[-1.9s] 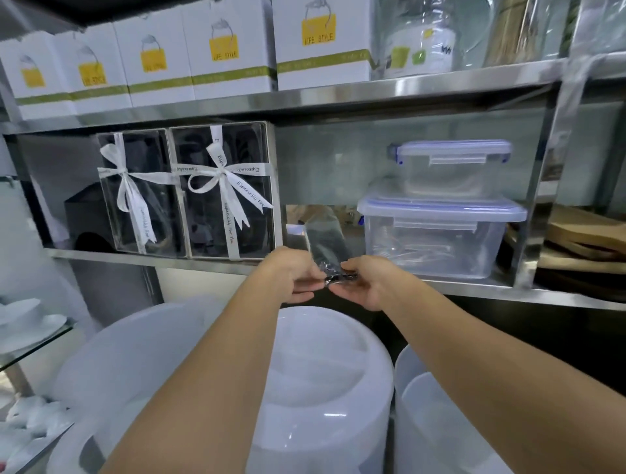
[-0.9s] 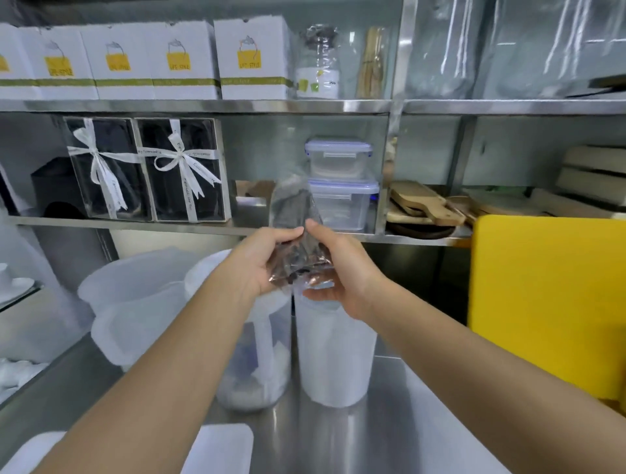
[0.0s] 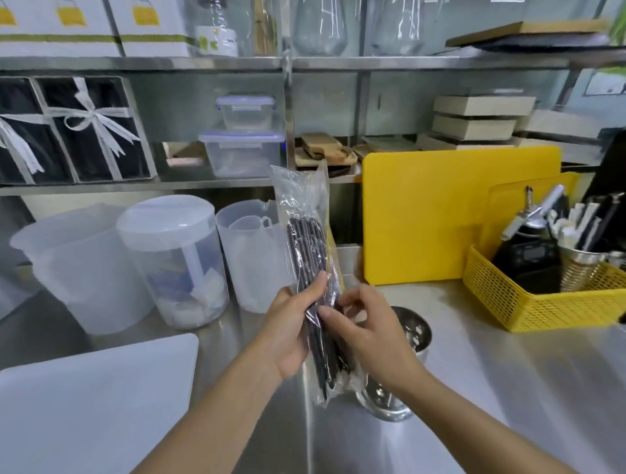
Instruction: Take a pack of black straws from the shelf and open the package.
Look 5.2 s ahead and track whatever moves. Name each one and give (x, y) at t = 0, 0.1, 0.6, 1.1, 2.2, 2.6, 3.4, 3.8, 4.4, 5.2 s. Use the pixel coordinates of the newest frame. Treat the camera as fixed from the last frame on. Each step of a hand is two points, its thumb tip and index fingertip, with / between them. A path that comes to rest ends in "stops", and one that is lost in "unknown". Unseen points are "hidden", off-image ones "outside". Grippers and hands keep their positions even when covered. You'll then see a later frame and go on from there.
clear plastic straw bag: (315, 279) (324, 291) (435, 345) (541, 361) (530, 447) (539, 462) (534, 466) (534, 463) (544, 457) (533, 448)
bunch of black straws: (319, 301) (328, 314) (444, 364) (546, 378) outside outside outside outside outside outside
left hand: (330, 274)/(330, 281) (343, 291)/(341, 293) (465, 343)/(438, 342) (546, 362)/(532, 371) (486, 442)/(465, 424) (484, 441)/(452, 409) (516, 438)/(492, 386) (514, 438)/(491, 388) (525, 434)/(497, 397) (557, 458)/(539, 411)
right hand: (316, 306)/(332, 305) (331, 318)/(347, 315) (463, 345)/(468, 327) (555, 351)/(557, 348) (589, 431)/(592, 424) (582, 433)/(591, 445) (488, 385)/(484, 369) (489, 382)/(491, 388) (491, 351)/(496, 336) (504, 341)/(508, 329)

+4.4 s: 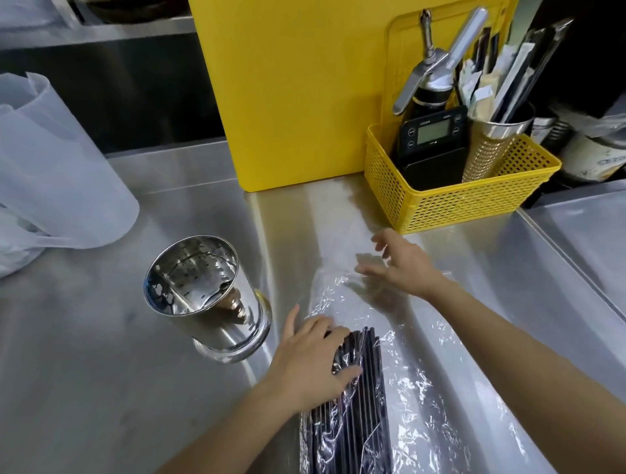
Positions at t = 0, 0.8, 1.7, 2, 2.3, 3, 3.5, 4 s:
clear plastic straw bag: (381, 376) (376, 365) (378, 366) (374, 368) (372, 347) (376, 300) (373, 281) (383, 259)
bunch of black straws: (347, 409) (337, 418) (342, 421) (349, 422) (379, 398) (377, 350) (383, 323) (405, 298)
left hand: (362, 359)/(352, 317) (397, 373)/(397, 324) (327, 276)/(317, 252) (309, 279)/(316, 284) (322, 282)/(317, 241) (362, 219)/(354, 231) (376, 196)/(365, 202) (329, 247)/(262, 236)
right hand: (356, 265)/(371, 244) (372, 252)/(387, 234) (417, 286)/(440, 299) (443, 345)/(438, 342) (426, 285)/(430, 287) (503, 219)/(480, 233) (424, 300)/(423, 296) (464, 270)/(452, 268)

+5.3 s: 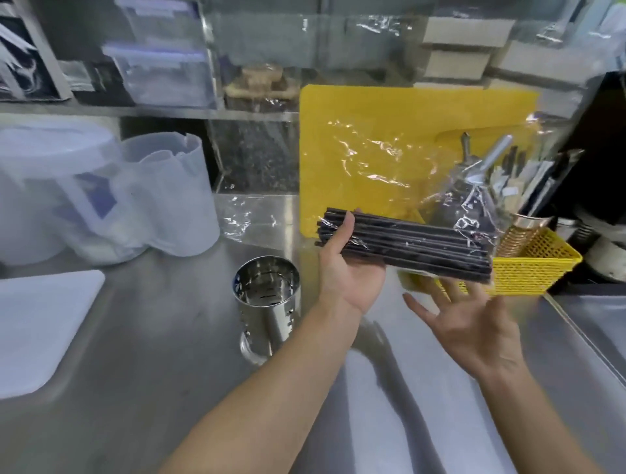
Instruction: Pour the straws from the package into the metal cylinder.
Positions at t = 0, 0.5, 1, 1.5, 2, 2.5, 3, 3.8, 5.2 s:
clear plastic straw bag: (401, 166) (403, 186) (383, 174) (368, 162) (360, 162) (346, 166) (338, 167) (318, 177) (282, 181)
bunch of black straws: (406, 244) (443, 261) (432, 233) (422, 210) (404, 205) (383, 205) (370, 209) (337, 213) (302, 229)
left hand: (360, 216)/(369, 213) (332, 238)/(340, 240) (306, 249)/(320, 252) (284, 255)/(313, 248) (312, 251)/(320, 248) (310, 250)/(318, 245) (314, 253)/(318, 248) (323, 251)/(318, 248) (355, 269)/(367, 285)
right hand: (508, 290)/(451, 248) (471, 244)/(462, 231) (450, 211)/(457, 208) (439, 184)/(447, 182) (428, 170)/(432, 175) (417, 160)/(417, 165) (413, 154)/(409, 164) (389, 139)/(385, 145) (325, 163)/(335, 164)

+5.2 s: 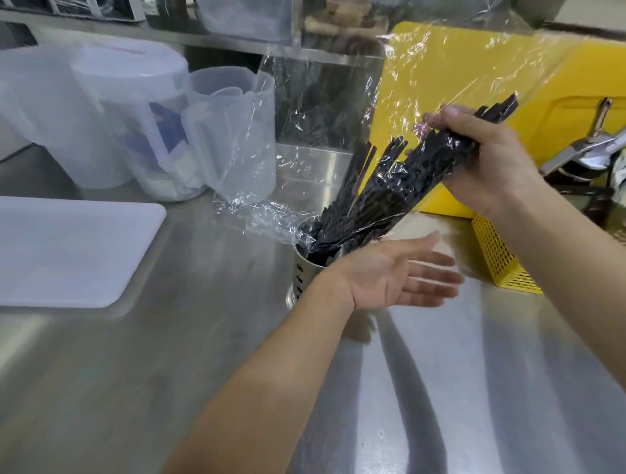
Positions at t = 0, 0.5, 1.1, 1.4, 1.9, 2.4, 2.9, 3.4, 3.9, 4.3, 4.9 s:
clear plastic straw bag: (377, 132) (373, 124) (331, 123) (328, 124) (322, 106) (323, 85) (326, 66) (329, 79) (325, 87) (329, 91) (331, 93)
bunch of black straws: (396, 191) (383, 190) (337, 220) (334, 223) (330, 224) stops
left hand: (456, 247)/(455, 266) (312, 23)/(261, 12) (267, 91)/(257, 94) (271, 90)/(260, 88) (262, 91)/(250, 90) (269, 64)/(255, 58) (248, 34)/(239, 29) (277, 84)/(262, 57) (260, 105)/(255, 95) (281, 114)/(265, 97) (270, 113)/(268, 102)
right hand: (435, 116)/(450, 118) (422, 111)/(428, 115) (389, 126)/(397, 123) (380, 155)/(386, 147) (374, 141)/(375, 147) (392, 126)/(385, 135) (397, 106)/(391, 116) (401, 126)/(397, 139) (395, 145)/(394, 141) (366, 157)/(386, 179) (386, 154)/(380, 146)

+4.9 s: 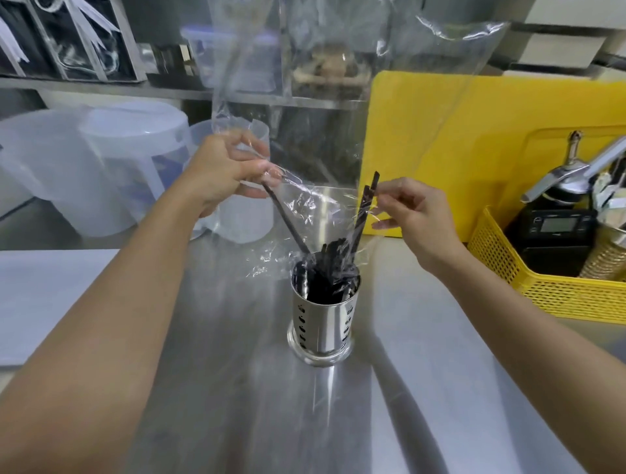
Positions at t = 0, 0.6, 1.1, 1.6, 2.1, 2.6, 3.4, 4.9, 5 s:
clear plastic straw bag: (323, 147) (328, 147) (327, 150) (327, 157) (340, 145) (335, 135) (339, 112) (500, 320) (491, 383)
left hand: (268, 166)/(266, 157) (285, 163)/(277, 149) (285, 165)/(279, 153) (290, 192)/(283, 175) (283, 180)/(280, 173) (261, 143)/(268, 153) (263, 114)/(265, 122) (458, 304)/(454, 316) (450, 337)/(445, 344)
right hand: (378, 196)/(372, 191) (373, 170)/(362, 183) (364, 185)/(392, 197) (364, 179)/(380, 191) (404, 160)/(402, 174) (391, 150)/(396, 149) (416, 113)/(422, 121) (560, 329)/(567, 329) (565, 365)/(567, 364)

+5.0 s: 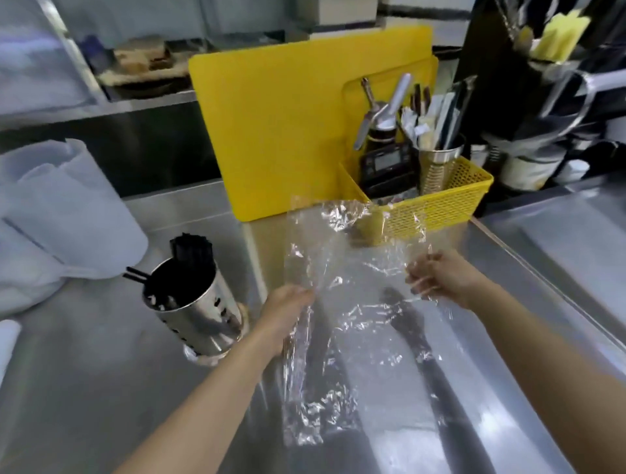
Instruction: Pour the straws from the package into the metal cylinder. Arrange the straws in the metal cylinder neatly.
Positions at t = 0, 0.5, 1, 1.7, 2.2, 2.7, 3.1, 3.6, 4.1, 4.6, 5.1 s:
clear plastic straw bag: (357, 313) (388, 353) (360, 291) (360, 291) (360, 291) (360, 291) (360, 291) (360, 291) (360, 291) (360, 291) hidden
bunch of black straws: (186, 271) (186, 271) (186, 271) (192, 263) (181, 270) (183, 266) (197, 262) (191, 265) (189, 256) (176, 193) (124, 173)
left hand: (319, 288)/(315, 297) (328, 326)/(306, 333) (250, 278)/(248, 276) (180, 282)/(155, 260) (195, 273)/(189, 245) (184, 257)/(180, 242) (191, 269)/(177, 238) (190, 269)/(179, 244) (170, 260)/(170, 236) (89, 187)/(83, 166) (150, 161)/(160, 185)
right hand: (413, 273)/(412, 272) (431, 308)/(445, 308) (326, 222)/(335, 205) (191, 279)/(186, 250) (180, 275)/(163, 251) (172, 256)/(171, 229) (188, 257)/(202, 217) (197, 250)/(191, 248) (190, 224)/(178, 229) (160, 113)/(153, 128) (80, 103)/(85, 125)

